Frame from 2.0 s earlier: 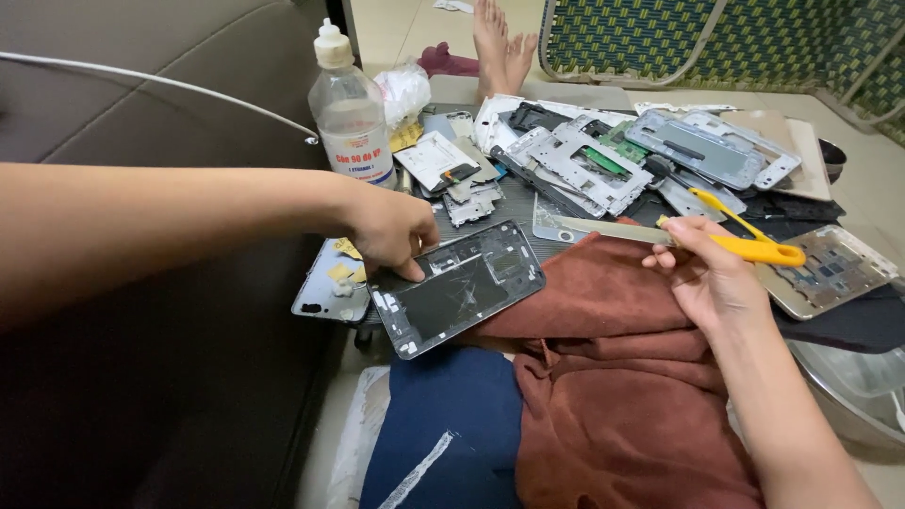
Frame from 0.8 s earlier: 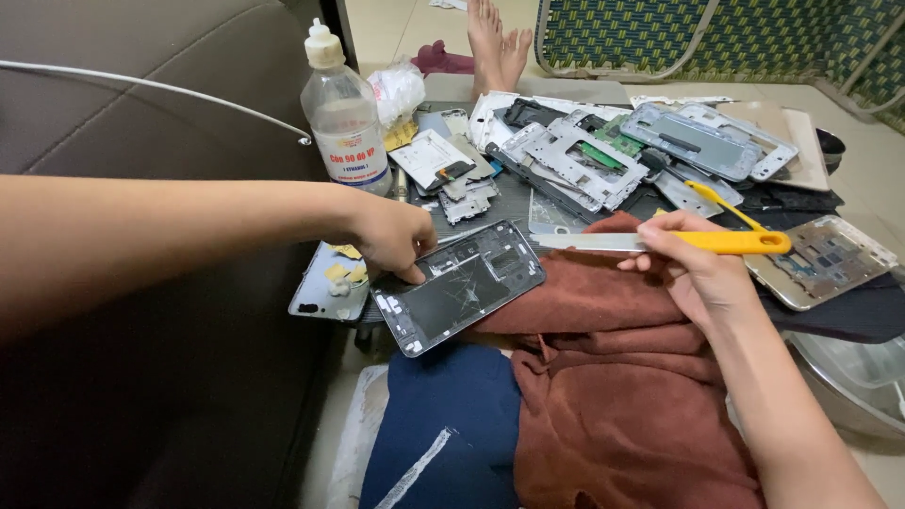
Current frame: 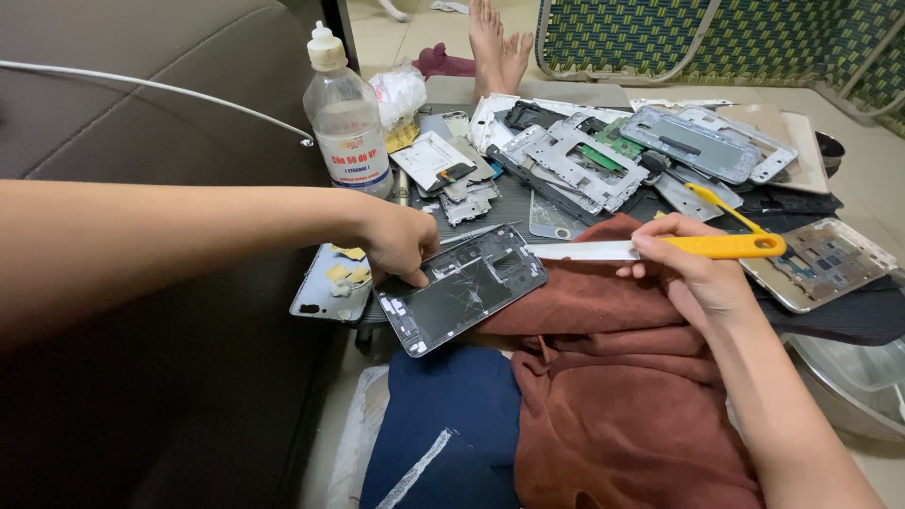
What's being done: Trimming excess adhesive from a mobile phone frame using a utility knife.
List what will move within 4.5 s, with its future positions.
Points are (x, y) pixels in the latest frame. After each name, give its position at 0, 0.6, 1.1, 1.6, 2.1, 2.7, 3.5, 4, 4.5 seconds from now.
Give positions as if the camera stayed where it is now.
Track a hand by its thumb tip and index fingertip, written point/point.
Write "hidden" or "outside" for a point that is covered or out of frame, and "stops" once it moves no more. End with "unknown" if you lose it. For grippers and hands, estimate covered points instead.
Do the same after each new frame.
black phone frame: (462, 290) (465, 291) (465, 285) (466, 284) (471, 283) (471, 286) (413, 289) (488, 284) (490, 287)
left hand: (418, 280)/(414, 281) (419, 280)/(416, 281) (421, 275)/(417, 273) (422, 273)/(414, 274) (429, 274)/(423, 271) (427, 277)/(421, 276) (367, 271)/(360, 271) (446, 280)/(439, 281) (446, 285)/(443, 283)
right hand: (645, 243)/(643, 239) (631, 256)/(630, 247) (643, 249)/(639, 243) (648, 246)/(645, 240) (643, 248)/(638, 245) (633, 257)/(625, 257) (657, 240)/(654, 238) (664, 241)/(659, 236) (643, 250)/(639, 252)

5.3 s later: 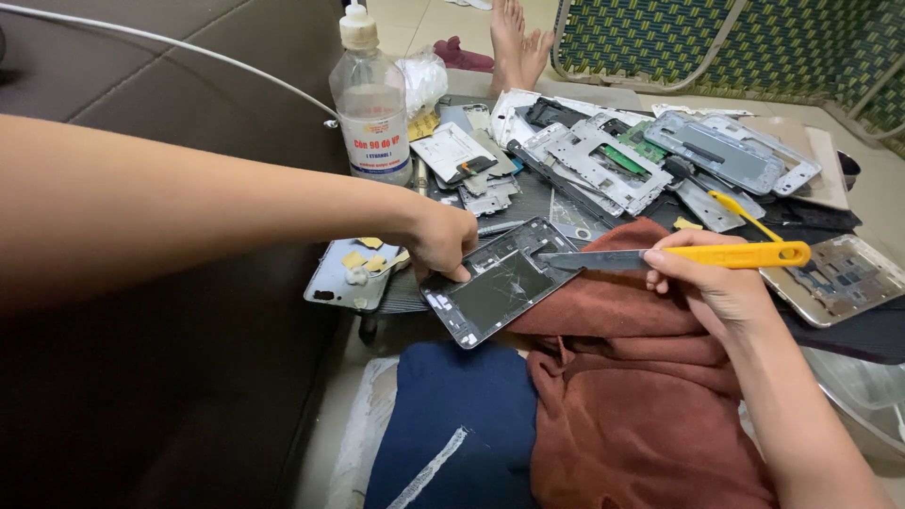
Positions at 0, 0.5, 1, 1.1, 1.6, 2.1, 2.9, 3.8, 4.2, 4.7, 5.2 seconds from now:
black phone frame: (502, 283) (502, 282) (495, 282) (494, 283) (426, 260) (415, 257) (450, 263) (492, 280) stops
left hand: (460, 278)/(452, 277) (459, 276)/(453, 275) (452, 277)/(445, 277) (450, 278)/(439, 276) (378, 239)/(373, 230) (363, 233)/(372, 224) (406, 245)/(404, 237) (446, 268)/(447, 267) (452, 281)/(444, 280) stops
right hand: (658, 257)/(658, 257) (662, 254)/(662, 253) (662, 254)/(660, 252) (661, 253)/(661, 251) (671, 250)/(669, 248) (675, 248)/(670, 245) (673, 249)/(667, 244) (686, 244)/(687, 237) (655, 255)/(655, 258) stops

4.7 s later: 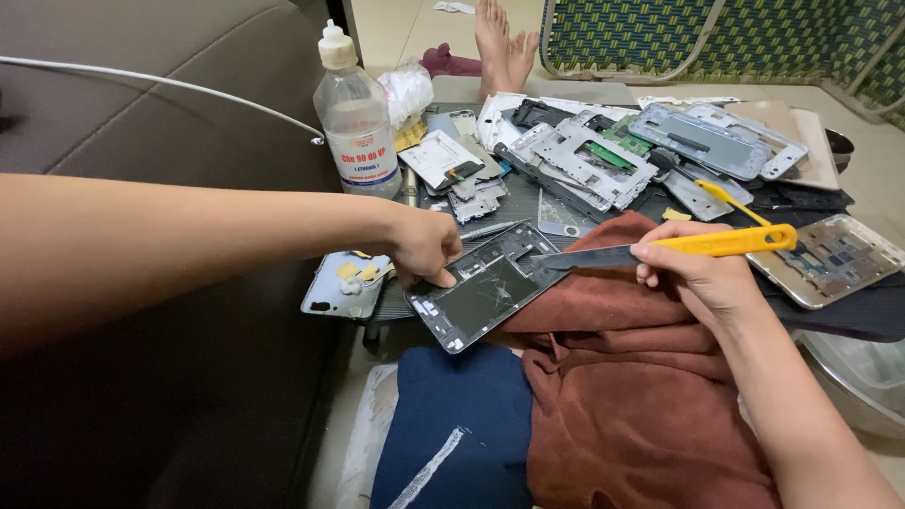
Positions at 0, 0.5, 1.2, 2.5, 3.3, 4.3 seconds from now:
yellow-handled utility knife: (665, 249) (664, 248) (665, 251) (647, 242) (657, 242) (668, 235)
right hand: (643, 251)/(644, 251) (643, 250)/(642, 250) (645, 253)/(646, 252) (630, 244)/(627, 244) (638, 236)/(637, 244) (662, 218)/(662, 233)

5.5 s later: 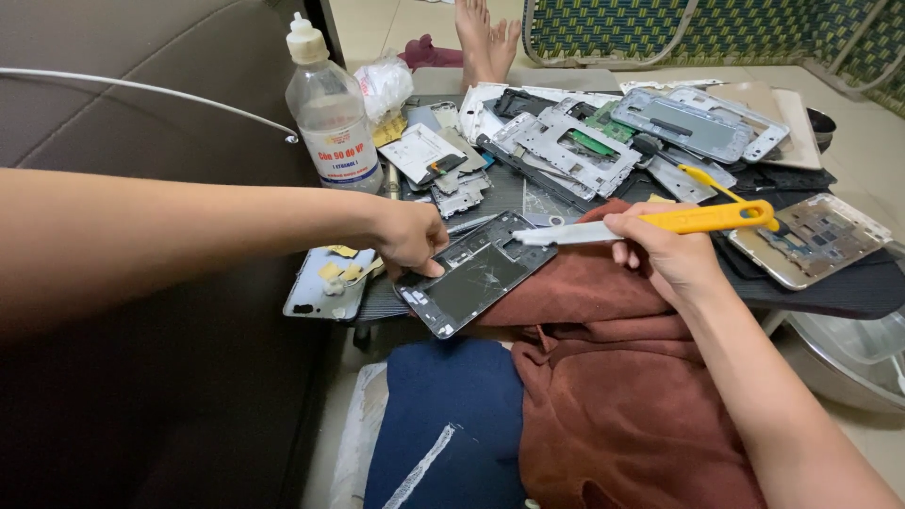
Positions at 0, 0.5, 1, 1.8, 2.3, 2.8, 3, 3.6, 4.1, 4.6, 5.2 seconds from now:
black phone frame: (477, 274) (477, 274) (476, 277) (473, 278) (402, 277) (416, 271) (427, 269) (410, 278) (414, 278) (463, 278) (469, 280)
left hand: (437, 271)/(424, 271) (438, 276)/(423, 274) (438, 279)/(424, 275) (434, 280)/(425, 276) (353, 264)/(343, 260) (363, 259)/(359, 255) (377, 257)/(365, 247) (358, 262)/(351, 256) (364, 263)/(369, 259) (414, 269)/(415, 267) (424, 276)/(420, 274)
right hand: (607, 216)/(620, 238) (604, 212)/(612, 232) (600, 217)/(608, 237) (606, 214)/(613, 237) (623, 213)/(620, 221) (627, 211)/(625, 219) (630, 211)/(619, 216) (631, 211)/(631, 223) (632, 211)/(626, 217) (641, 209)/(636, 218) (632, 212)/(635, 226)

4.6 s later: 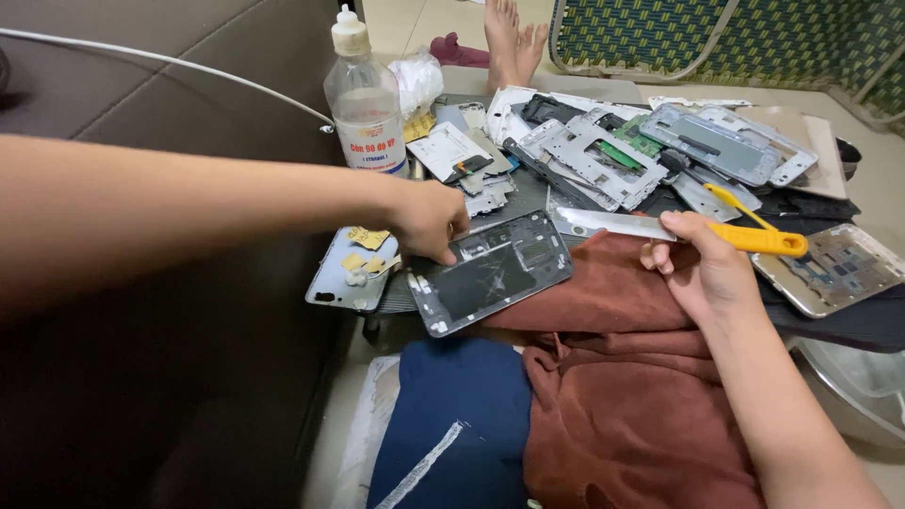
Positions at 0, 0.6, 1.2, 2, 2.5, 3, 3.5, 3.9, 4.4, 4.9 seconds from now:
black phone frame: (489, 273) (494, 275) (492, 275) (427, 257) (444, 258) (458, 266) (430, 258) (453, 265) (480, 273) (479, 277)
left hand: (442, 260)/(441, 258) (450, 267)/(446, 265) (449, 267)/(441, 267) (375, 233)/(374, 226) (397, 233)/(392, 227) (413, 249)/(403, 241) (383, 236)/(382, 228) (410, 242)/(403, 237) (434, 258)/(428, 252) (432, 263)/(428, 258)
right hand: (676, 218)/(669, 227) (666, 220)/(668, 234) (662, 222)/(670, 236) (668, 223)/(677, 239) stops

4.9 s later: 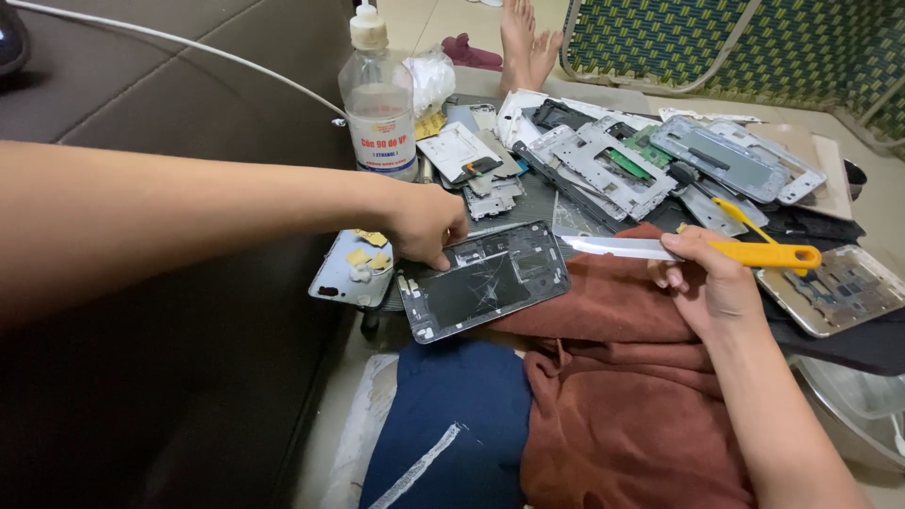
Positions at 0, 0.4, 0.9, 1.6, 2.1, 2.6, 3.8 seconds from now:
black phone frame: (484, 281) (477, 281) (467, 282) (465, 284) (470, 283) (466, 281) (462, 274)
yellow-handled utility knife: (692, 250) (689, 251) (689, 251) (689, 250) (692, 250) (684, 252) (671, 255)
left hand: (437, 265)/(433, 260) (431, 263)/(429, 261) (422, 264)/(423, 258) (418, 263)/(415, 255) (423, 265)/(422, 258) (420, 260)/(416, 254) (418, 253)/(422, 248)
right hand: (675, 239)/(683, 254) (672, 240)/(680, 253) (672, 239)/(679, 255) (674, 240)/(678, 248) (676, 238)/(681, 252) (663, 245)/(673, 256) (641, 253)/(642, 263)

